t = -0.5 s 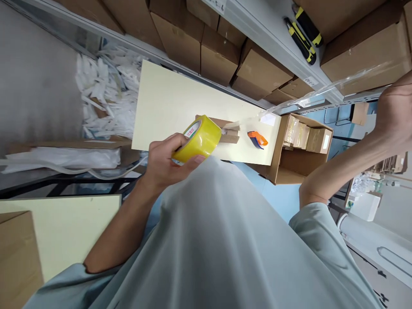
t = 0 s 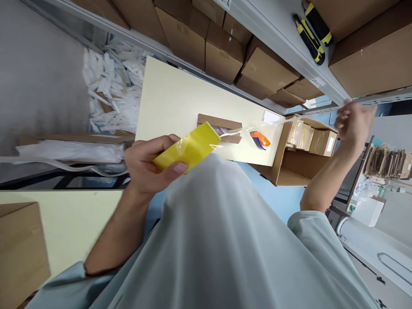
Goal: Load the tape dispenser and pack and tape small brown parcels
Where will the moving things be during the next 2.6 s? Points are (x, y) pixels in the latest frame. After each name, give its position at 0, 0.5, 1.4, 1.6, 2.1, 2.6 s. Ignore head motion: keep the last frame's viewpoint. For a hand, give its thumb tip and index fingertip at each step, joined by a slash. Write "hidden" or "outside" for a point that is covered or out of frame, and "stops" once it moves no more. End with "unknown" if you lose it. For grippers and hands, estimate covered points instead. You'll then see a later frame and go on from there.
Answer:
yellow tape roll: (188, 149) (199, 150) (145, 106) (130, 94) (177, 103) (190, 111)
strip of clear tape: (283, 122) (265, 126) (237, 167) (241, 169) (220, 151) (235, 149)
left hand: (188, 161)/(169, 163) (216, 175)/(178, 171) unknown
right hand: (338, 99)/(347, 115) (294, 126)/(295, 127) (237, 188)/(242, 178) (246, 193)/(252, 186) (228, 157)/(240, 157) (249, 154)/(254, 154)

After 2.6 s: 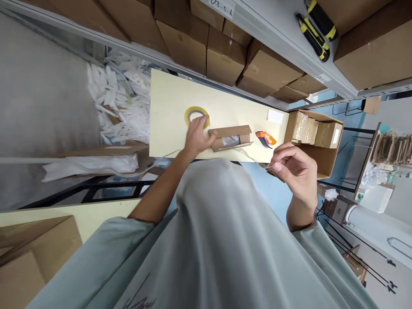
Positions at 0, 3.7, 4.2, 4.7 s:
small long brown cardboard box: (230, 137) (196, 128) stops
right hand: (270, 165)/(272, 162) (164, 136)/(168, 139) (168, 153)/(169, 156) (181, 158)/(181, 161)

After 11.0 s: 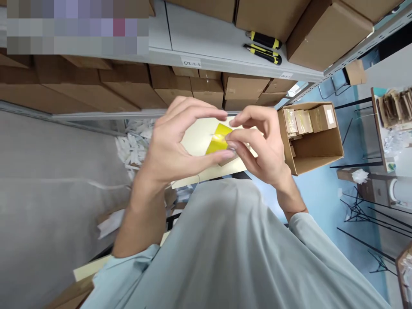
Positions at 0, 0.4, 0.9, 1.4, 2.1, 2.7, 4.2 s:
yellow tape roll: (220, 141) (244, 135) (260, 120) (250, 117) (259, 126) (259, 133) (248, 143)
orange and blue tape dispenser: hidden hidden (283, 128) (283, 128) (275, 130) (291, 124) (278, 135)
small long brown cardboard box: hidden (231, 151) (231, 151) (204, 142) (200, 141) stops
left hand: (235, 145)/(221, 114) (273, 111)/(266, 107) (280, 108)/(271, 109) (267, 94)/(256, 101) (269, 117)/(265, 121) (269, 123)/(265, 127) (252, 142)/(249, 144)
right hand: (234, 135)/(225, 139) (257, 107)/(248, 103) (249, 152)/(245, 136) (218, 148)/(216, 140) (259, 147)/(259, 143) (267, 139)/(274, 141) (270, 149)/(265, 147)

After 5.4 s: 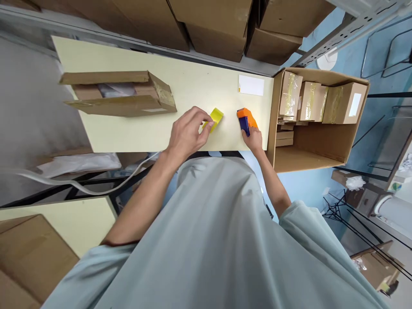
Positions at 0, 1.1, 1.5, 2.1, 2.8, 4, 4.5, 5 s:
yellow tape roll: (214, 119) (223, 123) (214, 121) (214, 121) (211, 120) (186, 124) (196, 117) (199, 126)
orange and blue tape dispenser: (247, 122) (219, 115) (160, 137) (154, 137) (147, 135) (215, 167) (225, 154) (206, 144)
left hand: (215, 124)/(212, 125) (196, 123)/(193, 127) (176, 122)/(175, 124) (169, 123)/(173, 126) (169, 123)/(173, 126) unknown
right hand: (241, 128)/(243, 128) (242, 129)/(243, 128) (218, 145)/(219, 148) (220, 134)/(219, 135) (216, 133)/(213, 130) (198, 181)/(188, 146) (201, 182)/(202, 146) (195, 172)/(200, 147)

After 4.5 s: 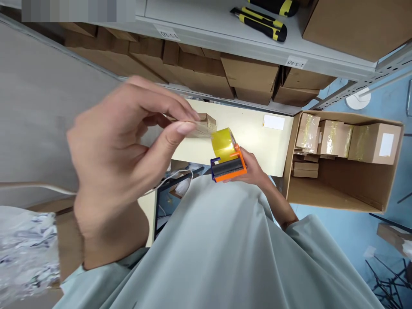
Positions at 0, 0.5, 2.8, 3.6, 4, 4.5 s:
yellow tape roll: (224, 144) (225, 149) (231, 155) hidden hidden hidden
orange and blue tape dispenser: (229, 167) (227, 164) (231, 177) (186, 149) (158, 124) (167, 119)
left hand: (194, 132)/(191, 119) (212, 127)/(201, 114) unknown
right hand: (218, 188)/(225, 163) (216, 180)/(224, 163) (221, 188)/(230, 169) (173, 157)/(199, 155) (140, 131)/(174, 131) (152, 125)/(181, 126)

